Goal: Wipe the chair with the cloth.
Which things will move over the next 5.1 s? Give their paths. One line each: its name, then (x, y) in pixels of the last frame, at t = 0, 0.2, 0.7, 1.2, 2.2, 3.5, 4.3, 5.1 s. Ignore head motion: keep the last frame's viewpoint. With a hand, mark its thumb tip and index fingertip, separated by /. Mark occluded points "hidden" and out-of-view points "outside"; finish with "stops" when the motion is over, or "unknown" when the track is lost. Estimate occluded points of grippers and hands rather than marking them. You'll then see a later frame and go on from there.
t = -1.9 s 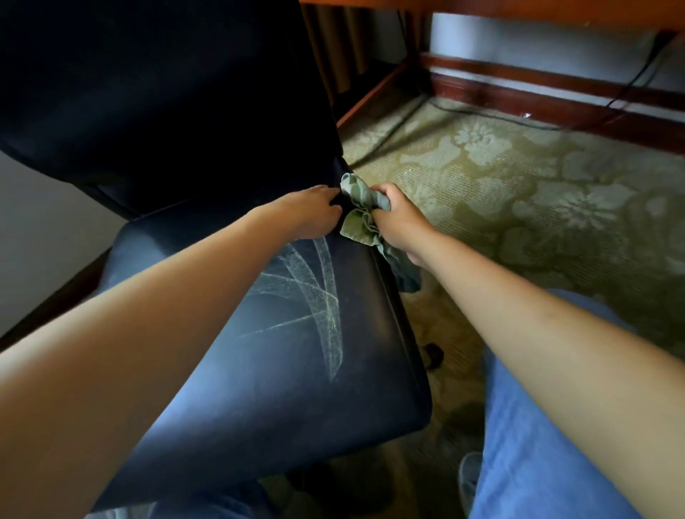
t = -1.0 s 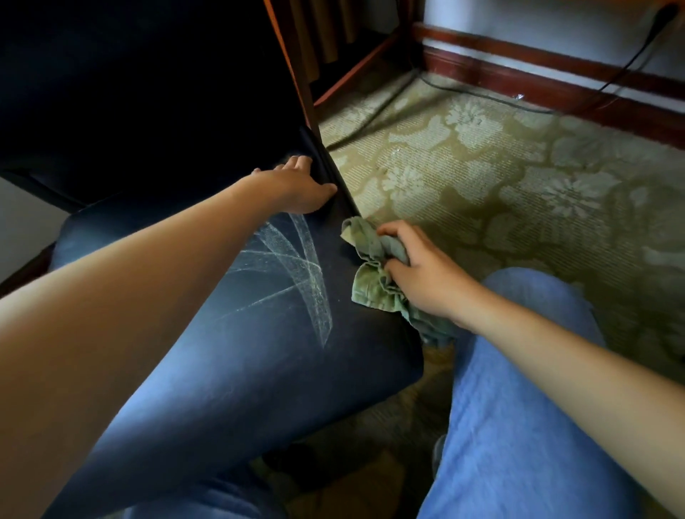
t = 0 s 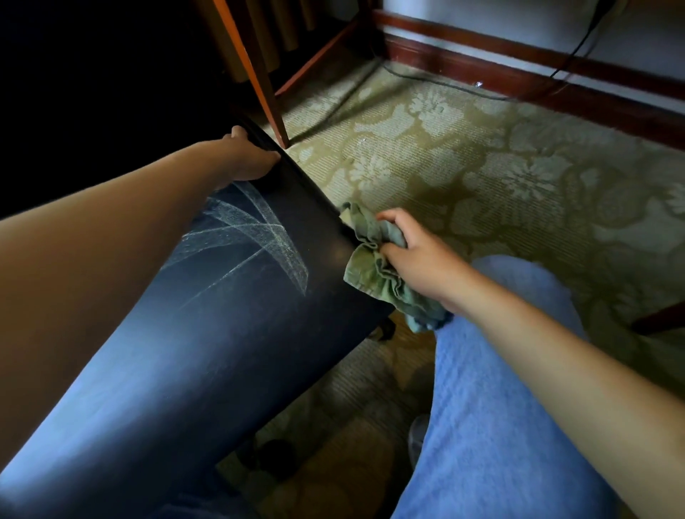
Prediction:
green cloth: (381, 263) (358, 229) (357, 237) (301, 217) (227, 194) (234, 187) (137, 259) (185, 166)
black leather office chair: (161, 235) (155, 233) (151, 247) (143, 242) (118, 248) (117, 234) (113, 232) (106, 222)
left hand: (278, 150)/(233, 128) (277, 150)/(232, 131) (282, 154)/(239, 131) (266, 146)/(242, 132) (142, 189)/(156, 171) (136, 196)/(168, 178) (14, 302)/(34, 277) (26, 303)/(29, 287)
right hand: (381, 241)/(365, 221) (356, 211)/(342, 190) (365, 223)/(350, 202) (312, 198)/(286, 179) (194, 197)/(171, 189) (232, 180)/(202, 173) (133, 253)/(100, 250) (186, 160)/(173, 146)

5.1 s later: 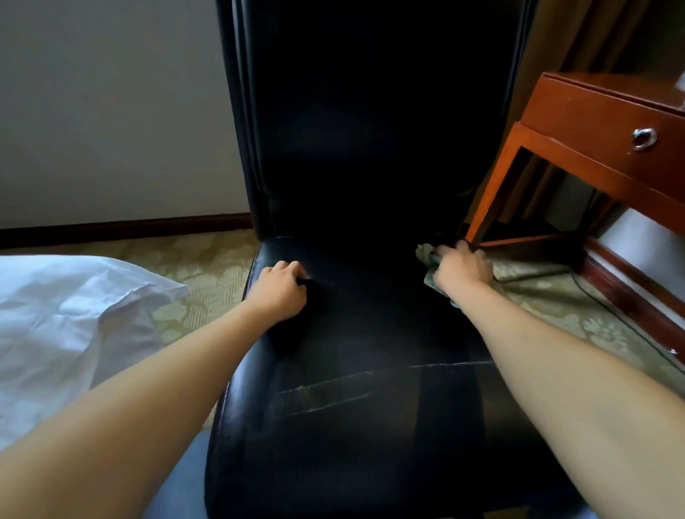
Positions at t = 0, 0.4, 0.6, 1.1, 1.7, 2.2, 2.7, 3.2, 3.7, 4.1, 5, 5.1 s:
green cloth: (438, 272) (300, 351) (370, 302) (250, 407) (266, 411) (273, 332) (242, 327) (197, 347) (237, 420) (234, 401) (287, 310) (297, 287)
black leather office chair: (375, 273) (376, 276) (376, 273) (376, 286) (376, 286) (385, 306) (383, 322) (360, 323) (372, 320) (377, 321) (399, 317) (398, 317)
left hand: (299, 286)/(301, 276) (278, 277)/(294, 267) (271, 281)/(286, 269) (249, 298)/(264, 286) (245, 315)/(239, 318) (224, 305)/(220, 318) (188, 318)/(196, 339) (174, 311)/(180, 325) (172, 305)/(192, 313) (178, 300)/(186, 314) (209, 306)/(211, 311) (212, 311)/(215, 316)
right hand: (446, 270)/(439, 255) (292, 344)/(262, 324) (373, 295)/(356, 275) (250, 410)/(213, 399) (270, 417)/(233, 397) (272, 324)/(251, 305) (238, 314)/(214, 300) (188, 332)/(170, 316) (244, 415)/(215, 423) (225, 403)/(201, 402) (288, 304)/(257, 300) (296, 279)/(270, 267)

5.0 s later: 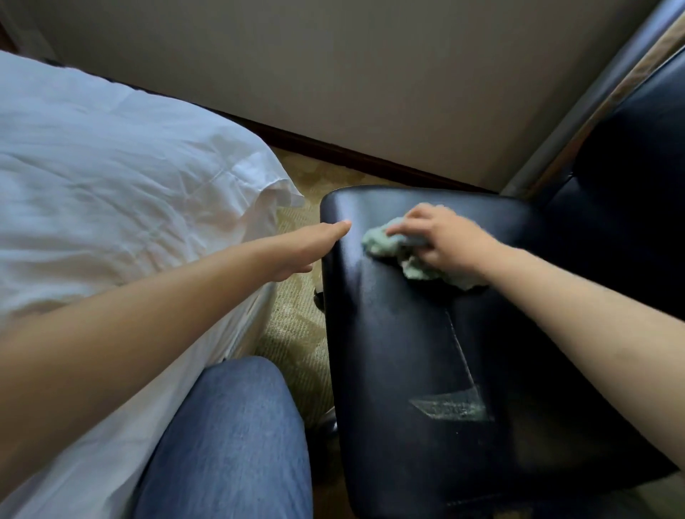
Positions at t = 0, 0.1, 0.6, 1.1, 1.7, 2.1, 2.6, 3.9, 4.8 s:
green cloth: (411, 255) (424, 237) (423, 251) (428, 284) (427, 311) (426, 337) (395, 431) (349, 435) (337, 343)
black leather office chair: (541, 310) (540, 310) (551, 308) (553, 310) (554, 321) (554, 322) (551, 327) (511, 314) (491, 315)
left hand: (349, 219)/(338, 226) (350, 225)/(340, 232) (353, 228)/(344, 234) (357, 237)/(342, 240) (373, 256)/(367, 242) (373, 257)/(369, 248) (373, 257)/(368, 253) (340, 242)/(342, 267) (330, 230)/(335, 254)
right hand: (415, 249)/(386, 233) (428, 228)/(405, 207) (429, 245)/(405, 221) (443, 282)/(415, 250) (442, 316)/(417, 285) (450, 344)/(419, 318) (425, 430)/(386, 414) (364, 442)/(332, 427) (318, 345)/(312, 327)

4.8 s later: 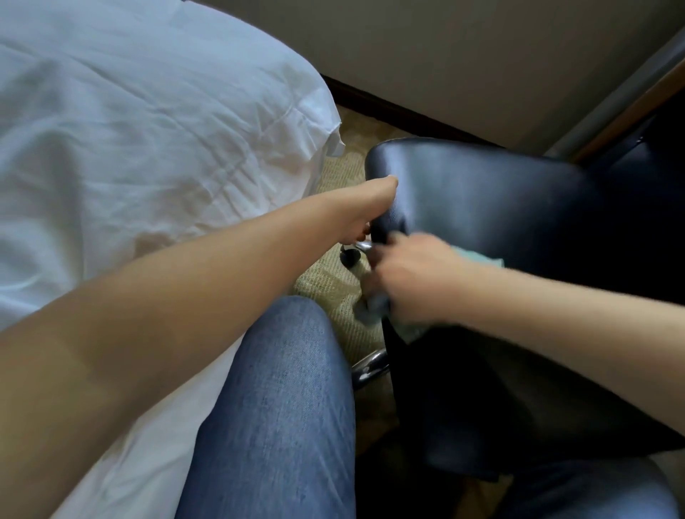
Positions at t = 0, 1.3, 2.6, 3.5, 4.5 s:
green cloth: (396, 300) (400, 292) (596, 259) (559, 238) (424, 198)
black leather office chair: (562, 284) (557, 286) (598, 260) (574, 229) (547, 213)
left hand: (392, 183)/(393, 210) (419, 178)/(402, 182) (443, 224)/(434, 206) (460, 216)/(448, 208) (451, 234)/(432, 247)
right hand: (378, 301)/(369, 283) (410, 291)/(379, 277) (616, 254)/(606, 233) (571, 220)/(562, 195) (432, 191)/(408, 170)

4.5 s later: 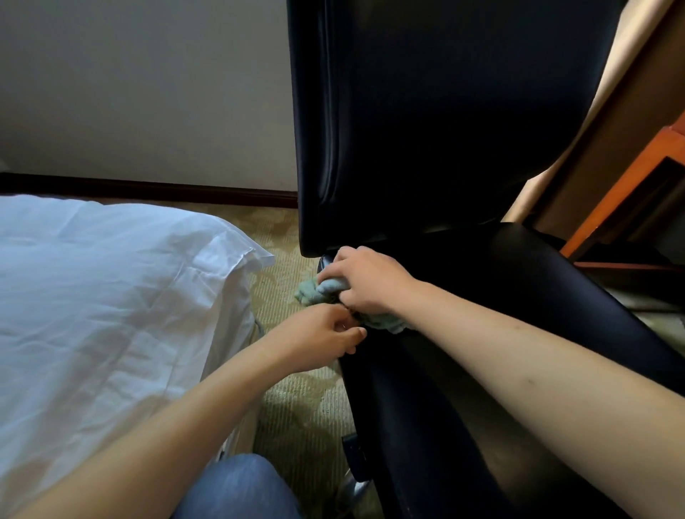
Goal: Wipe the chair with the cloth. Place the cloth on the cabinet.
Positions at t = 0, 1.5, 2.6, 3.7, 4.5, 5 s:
green cloth: (338, 296) (594, 262) hidden outside hidden hidden
black leather office chair: (455, 273) (450, 223) (450, 223) (477, 112) hidden hidden
left hand: (365, 329)/(354, 345) (471, 238)/(440, 228) outside outside unknown
right hand: (342, 289)/(317, 275) (572, 222)/(530, 208) unknown

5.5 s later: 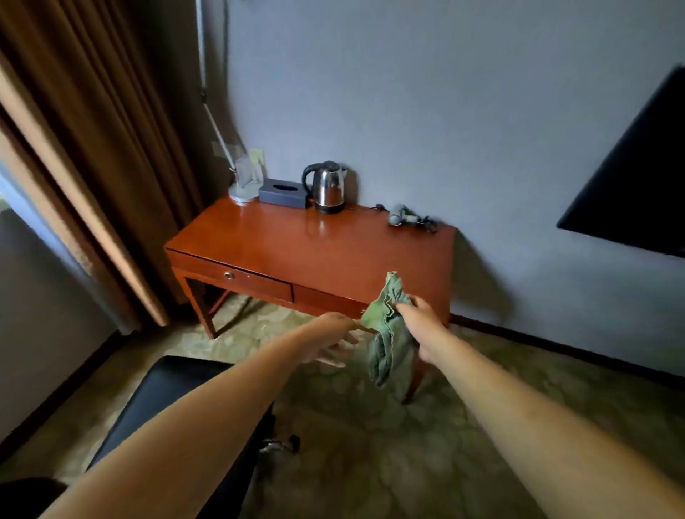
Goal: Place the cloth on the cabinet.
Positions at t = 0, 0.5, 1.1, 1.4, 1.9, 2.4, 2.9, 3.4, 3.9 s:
green cloth: (390, 327) (561, 388) outside outside outside outside outside outside outside
left hand: (358, 325)/(362, 334) (552, 385)/(542, 390) outside outside outside outside outside outside outside
right hand: (393, 303)/(396, 299) (598, 384)/(557, 365) outside outside outside outside outside outside outside

